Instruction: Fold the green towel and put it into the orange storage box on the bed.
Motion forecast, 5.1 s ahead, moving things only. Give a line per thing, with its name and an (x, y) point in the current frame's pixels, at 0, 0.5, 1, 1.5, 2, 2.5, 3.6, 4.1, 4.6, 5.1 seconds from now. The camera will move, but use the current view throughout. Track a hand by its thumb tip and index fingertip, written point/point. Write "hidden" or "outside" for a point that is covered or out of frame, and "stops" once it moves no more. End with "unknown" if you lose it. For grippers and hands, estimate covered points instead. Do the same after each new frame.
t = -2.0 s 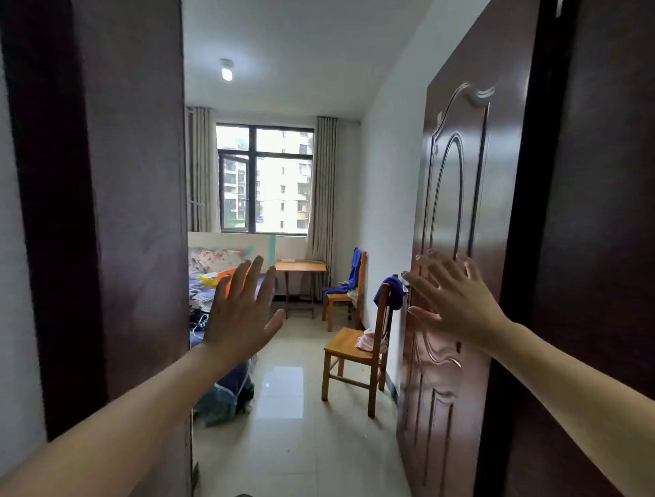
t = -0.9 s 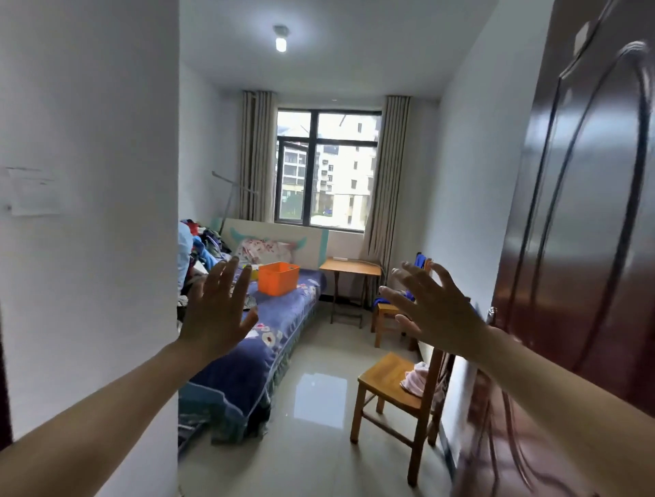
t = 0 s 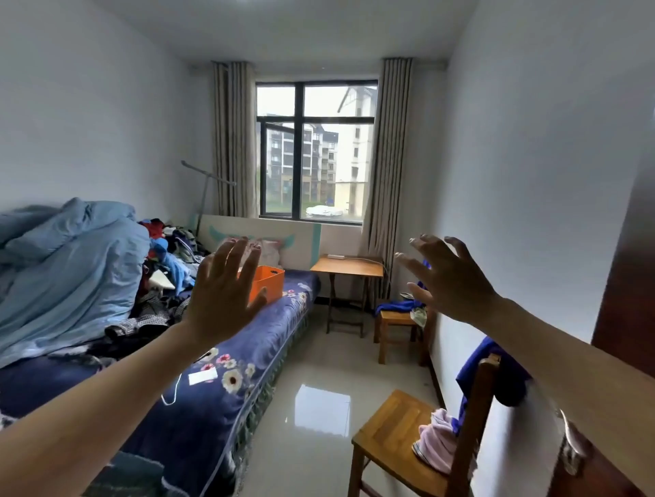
left hand: (271, 275)/(251, 252) (258, 272)/(249, 255) (287, 259)/(281, 249) (312, 247)/(308, 241) (309, 246)/(306, 244) (335, 246)/(333, 243) (369, 272)/(369, 274) (382, 278)/(382, 281) (388, 281)/(388, 285) (396, 287)/(396, 288)
right hand: (415, 295)/(406, 256) (356, 282)/(348, 258) (344, 265)/(341, 249) (355, 252)/(353, 238) (347, 254)/(345, 243) (367, 254)/(368, 248) (396, 277)/(400, 277) (405, 281)/(408, 282) (404, 286)/(406, 288) (404, 293)/(405, 292)

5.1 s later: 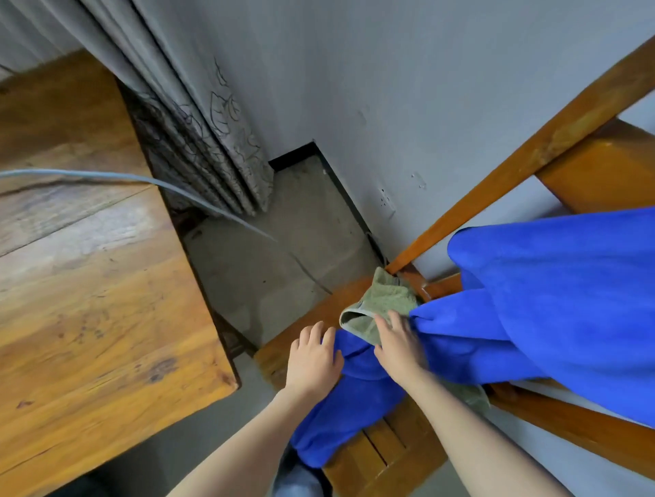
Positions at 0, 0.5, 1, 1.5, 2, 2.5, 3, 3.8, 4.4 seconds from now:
green towel: (381, 309) (384, 313) (375, 335) (401, 362) outside outside outside outside outside
left hand: (339, 343)/(332, 317) (324, 341)/(316, 319) (347, 305)/(352, 315) (397, 345)/(370, 359) unknown
right hand: (380, 339)/(374, 307) (379, 336)/(377, 326) (387, 321)/(386, 314) (457, 375)/(445, 354) unknown

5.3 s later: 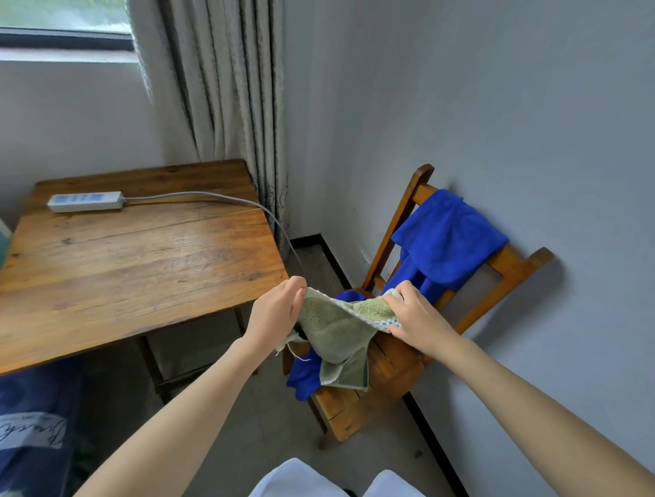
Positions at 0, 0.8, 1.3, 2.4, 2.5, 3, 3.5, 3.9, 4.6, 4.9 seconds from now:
green towel: (338, 333) (380, 319) (336, 328) (373, 208) (383, 189) (414, 199) (443, 348) (392, 375) (352, 347) (349, 358)
left hand: (304, 288)/(303, 288) (375, 328)/(358, 305) (376, 279)/(356, 293) (278, 132)/(273, 124) (285, 100)/(278, 91) (352, 103)/(351, 100) (357, 363)/(360, 364) (330, 402)/(328, 391) (285, 353)/(284, 350) (277, 355)/(275, 354)
right hand: (384, 327)/(383, 301) (406, 269)/(400, 274) (375, 255)/(369, 250) (463, 112)/(449, 108) (480, 76)/(468, 69) (521, 93)/(537, 83) (499, 265)/(503, 265) (446, 324)/(445, 329) (381, 297)/(379, 301) (362, 301)/(362, 306)

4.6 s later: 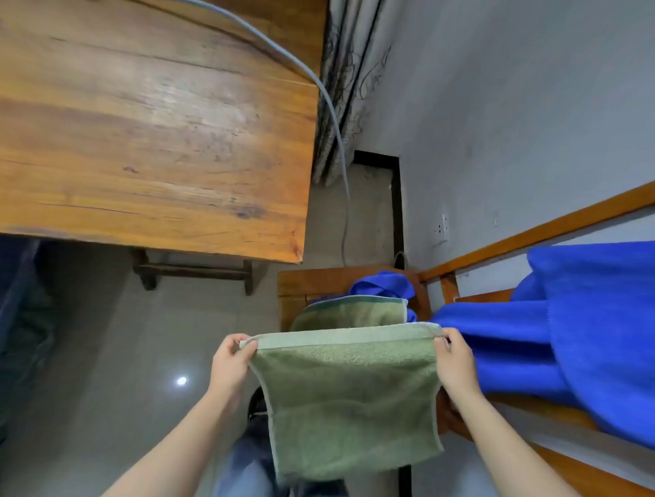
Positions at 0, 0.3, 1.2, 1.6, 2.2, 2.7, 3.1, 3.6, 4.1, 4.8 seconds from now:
green towel: (353, 395) (345, 386) (363, 389) (357, 389) (357, 388) (359, 389) (356, 392) (356, 364) (354, 370) (352, 360)
left hand: (255, 344)/(254, 343) (250, 329)/(248, 328) (327, 378)/(327, 376) (309, 339)/(314, 338) (323, 333)/(327, 338) (313, 348)/(318, 347) (323, 343)/(326, 343) (270, 305)/(273, 301) (264, 309)/(269, 297) (263, 308)/(264, 300)
right hand: (440, 336)/(433, 340) (406, 307)/(402, 311) (402, 325)/(406, 324) (406, 327)/(410, 329) (405, 330)/(409, 330) (404, 333)/(408, 332) (404, 332)/(407, 332) (443, 300)/(448, 320) (418, 312)/(412, 291) (427, 288)/(421, 279)

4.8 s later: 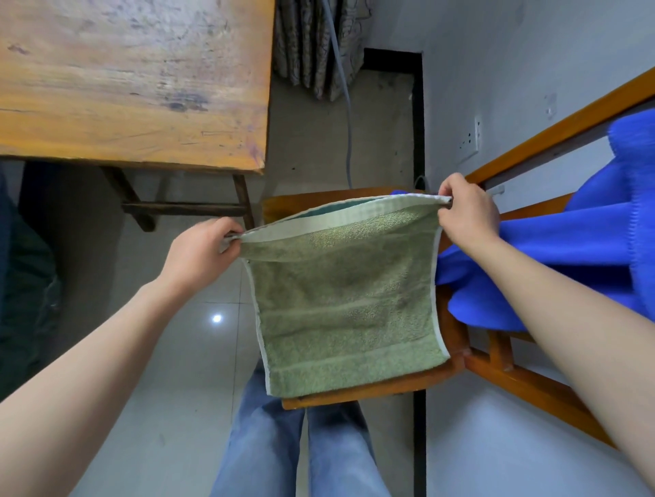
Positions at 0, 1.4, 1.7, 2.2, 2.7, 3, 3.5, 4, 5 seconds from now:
green towel: (348, 297) (359, 332) (350, 333) (350, 334) (368, 336) (378, 346) (341, 351) (338, 353) (330, 349)
left hand: (234, 237)/(235, 227) (271, 399)/(275, 394) (291, 426)/(280, 405) (274, 385)/(284, 352) (295, 452)/(310, 395) (311, 398)/(313, 376) (282, 325)/(291, 318) (289, 333)/(281, 321) (306, 421)/(310, 367)
right hand: (450, 204)/(442, 193) (475, 355)/(465, 332) (438, 375)/(442, 347) (423, 335)/(448, 322) (455, 351)/(461, 349) (451, 367)/(457, 362) (323, 396)/(321, 382) (311, 402)/(306, 375) (381, 423)/(361, 385)

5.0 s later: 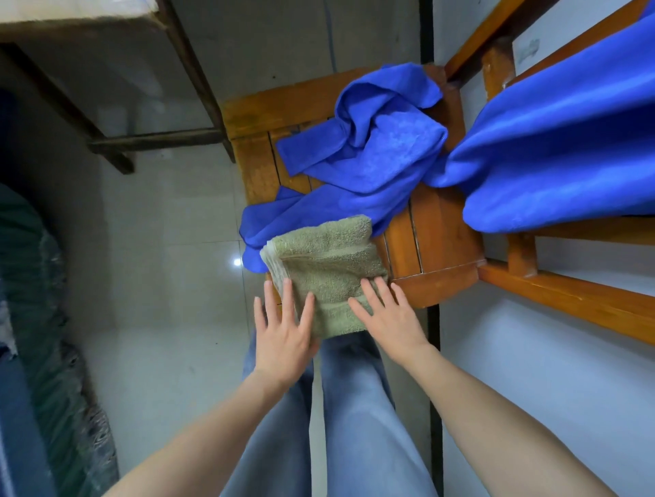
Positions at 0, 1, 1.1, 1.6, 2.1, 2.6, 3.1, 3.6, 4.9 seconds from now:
green towel: (325, 275) (330, 264) (318, 172) hidden hidden hidden hidden hidden outside
left hand: (307, 347)/(304, 295) (264, 320)/(276, 285) (237, 306)/(248, 249) unknown
right hand: (386, 344)/(362, 309) (415, 269)/(391, 258) (490, 196)/(436, 202) unknown

